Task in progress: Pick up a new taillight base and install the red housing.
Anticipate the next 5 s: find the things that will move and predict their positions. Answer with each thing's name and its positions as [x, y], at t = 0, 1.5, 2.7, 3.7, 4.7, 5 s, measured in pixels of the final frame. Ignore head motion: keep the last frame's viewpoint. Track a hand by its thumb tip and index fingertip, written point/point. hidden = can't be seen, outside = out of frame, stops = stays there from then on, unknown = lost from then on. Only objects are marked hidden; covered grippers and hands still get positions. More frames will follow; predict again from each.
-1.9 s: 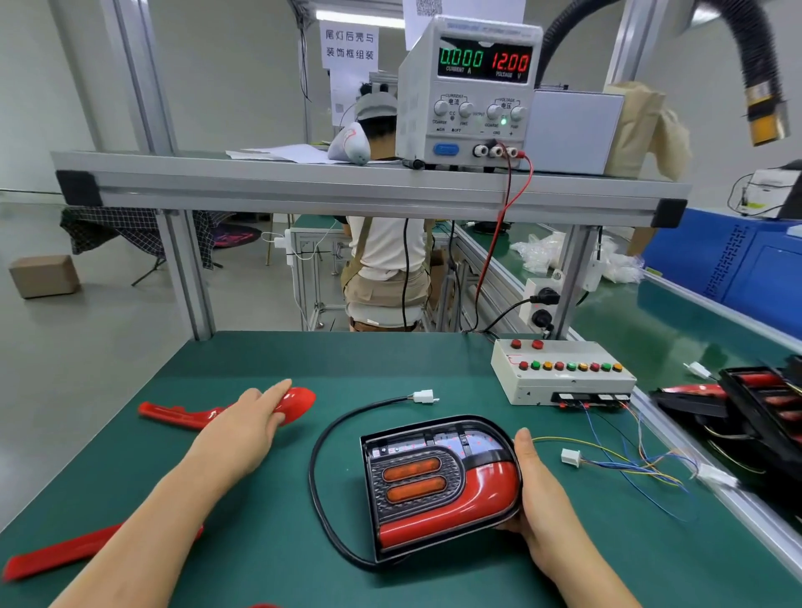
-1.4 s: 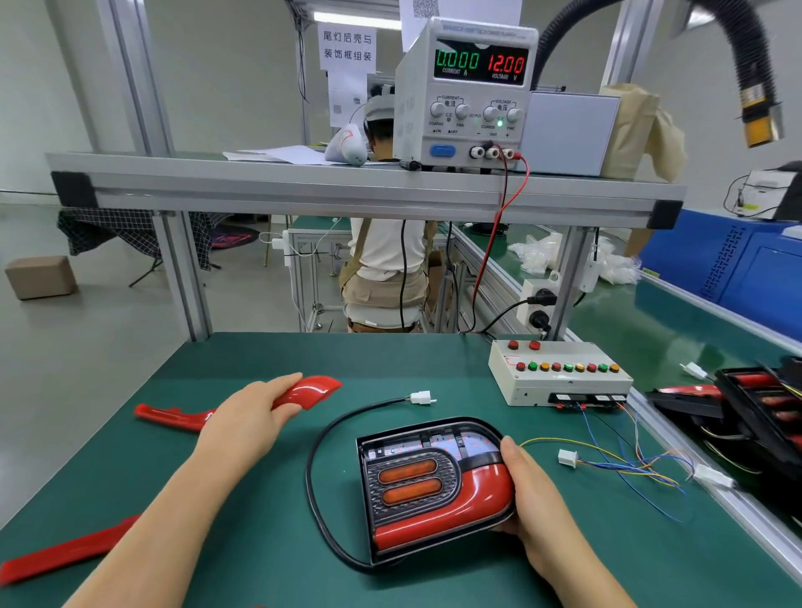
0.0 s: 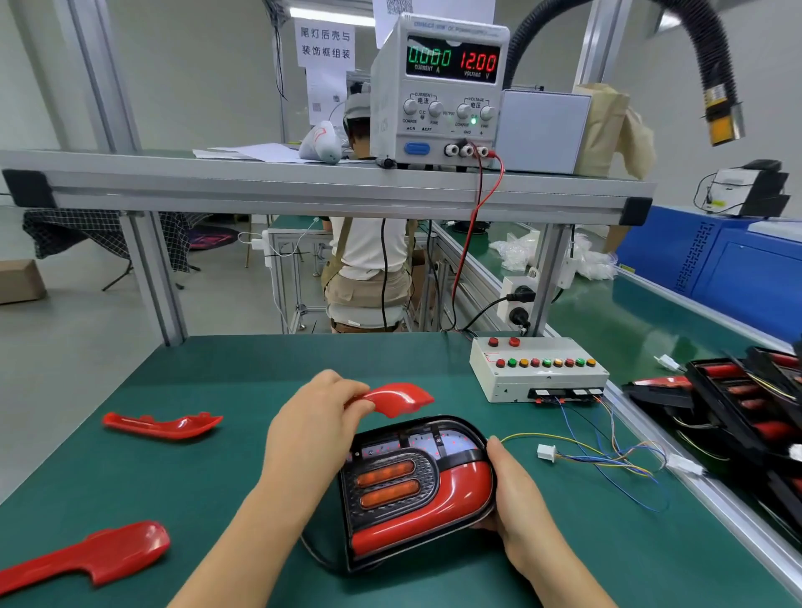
curved red housing piece: [373, 402] [417, 441] stops
left hand: [372, 389]/[373, 382] [426, 421]/[424, 404] [420, 422]/[422, 409] [422, 419]/[425, 409] [416, 416]/[399, 423] [410, 412]/[396, 439]
right hand: [485, 437]/[455, 453] [481, 439]/[453, 455] [480, 435]/[450, 454] [478, 433]/[452, 450] [466, 436]/[451, 445] [472, 430]/[452, 440]

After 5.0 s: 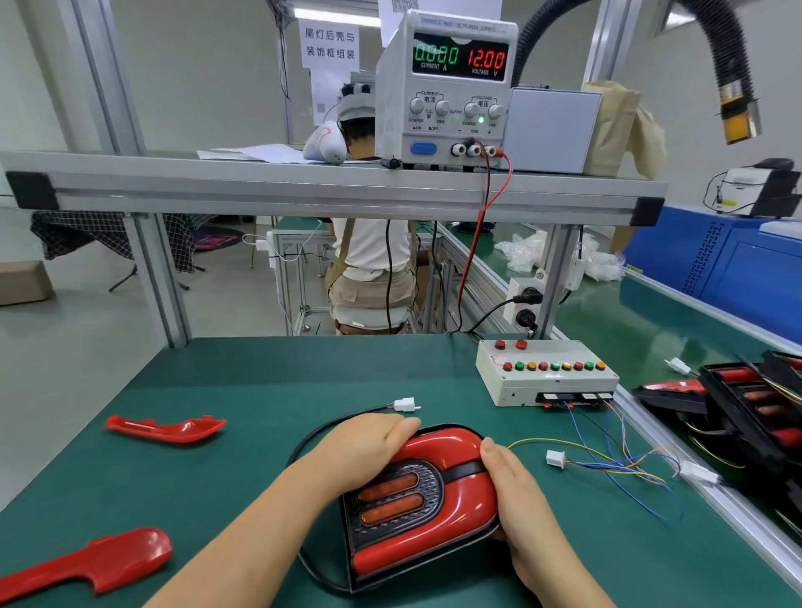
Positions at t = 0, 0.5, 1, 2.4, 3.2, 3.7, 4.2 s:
black and red taillight base with cable: [417, 501] [423, 504] [424, 506] [427, 501] [463, 449] [453, 454] [434, 495]
curved red housing piece: [420, 448] [422, 449] [424, 452] [417, 451] [459, 412] [457, 418] [424, 450]
left hand: [416, 418]/[401, 445] [421, 422]/[407, 451] [426, 421]/[430, 460] [363, 375]/[378, 449] [338, 411]/[333, 412] [308, 419]/[306, 417] [222, 322]/[231, 323]
right hand: [480, 436]/[459, 446] [476, 445]/[459, 456] [476, 461]/[457, 468] [475, 447]/[463, 449] [518, 436]/[505, 445] [517, 442]/[505, 437] [494, 444]/[471, 441]

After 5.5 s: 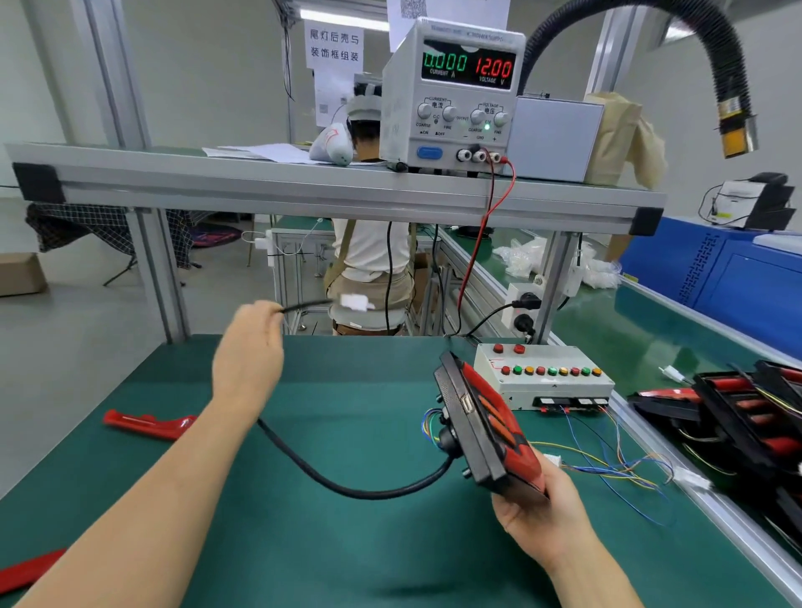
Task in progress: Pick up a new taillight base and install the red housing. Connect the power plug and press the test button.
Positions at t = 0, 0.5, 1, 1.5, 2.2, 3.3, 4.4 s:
black and red taillight base with cable: [489, 429] [498, 420] [488, 421] [479, 422] [471, 432] [444, 487] [433, 475]
curved red housing piece: [490, 396] [487, 391] [485, 387] [473, 388] [470, 397] [436, 442] [411, 431]
left hand: [272, 311]/[277, 309] [361, 438]/[350, 435] [452, 421]/[461, 418] [458, 415]/[465, 415] [412, 420]/[411, 411] [285, 283]/[290, 295] [449, 398]/[449, 405]

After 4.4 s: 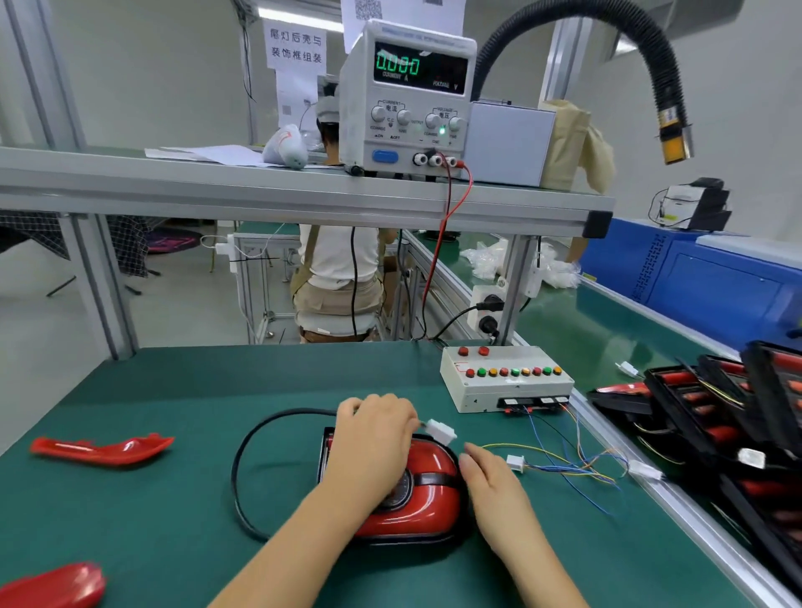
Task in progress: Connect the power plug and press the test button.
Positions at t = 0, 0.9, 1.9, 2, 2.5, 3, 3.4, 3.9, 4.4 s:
black and red taillight base with cable: [395, 489] [395, 489] [395, 489] [395, 489] [395, 489] [395, 489] [395, 489] [395, 489] [408, 521]
curved red housing piece: [421, 451] [421, 451] [421, 451] [421, 451] [421, 451] [421, 451] [421, 451] [421, 451] [421, 476]
white test connector with colored wires: [515, 464] [516, 456] [493, 444] [496, 441] [492, 446] [490, 449] [489, 450] [496, 450] [497, 478]
left hand: [411, 405]/[413, 413] [438, 397]/[441, 395] [465, 414]/[468, 415] [462, 413]/[467, 414] [481, 433]/[478, 427] [482, 438]/[475, 437] [480, 438]/[470, 443] [418, 390]/[401, 399] [417, 468]/[379, 480]
right hand: [462, 455]/[464, 439] [513, 451]/[515, 448] [501, 453]/[492, 449] [503, 452]/[495, 446] [501, 453]/[495, 445] [496, 457]/[489, 452] [494, 456]/[485, 451] [507, 451]/[499, 447] [503, 457]/[485, 433]

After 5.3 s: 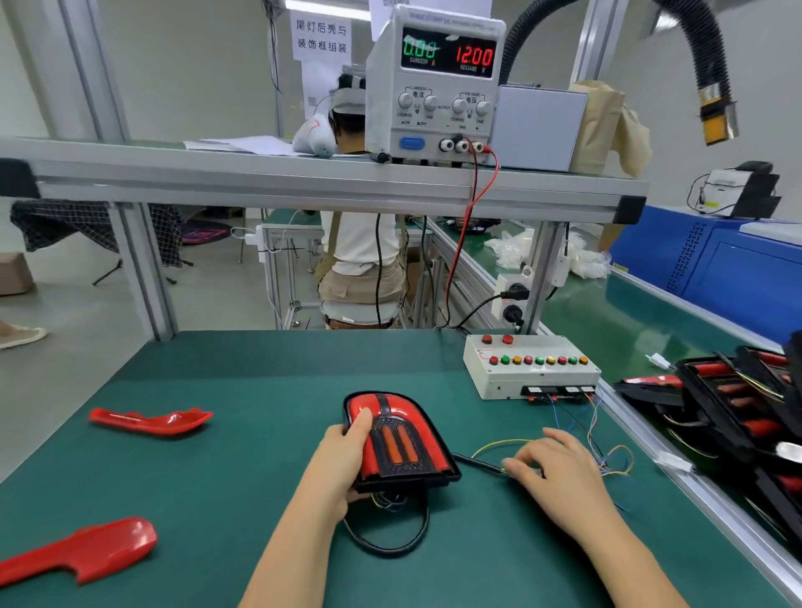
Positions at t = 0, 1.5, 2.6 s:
left hand: [366, 407]/[374, 429] [349, 407]/[372, 421] [355, 416]/[378, 430]
right hand: [504, 457]/[513, 469] [512, 391]/[496, 349] [514, 401]/[503, 356]

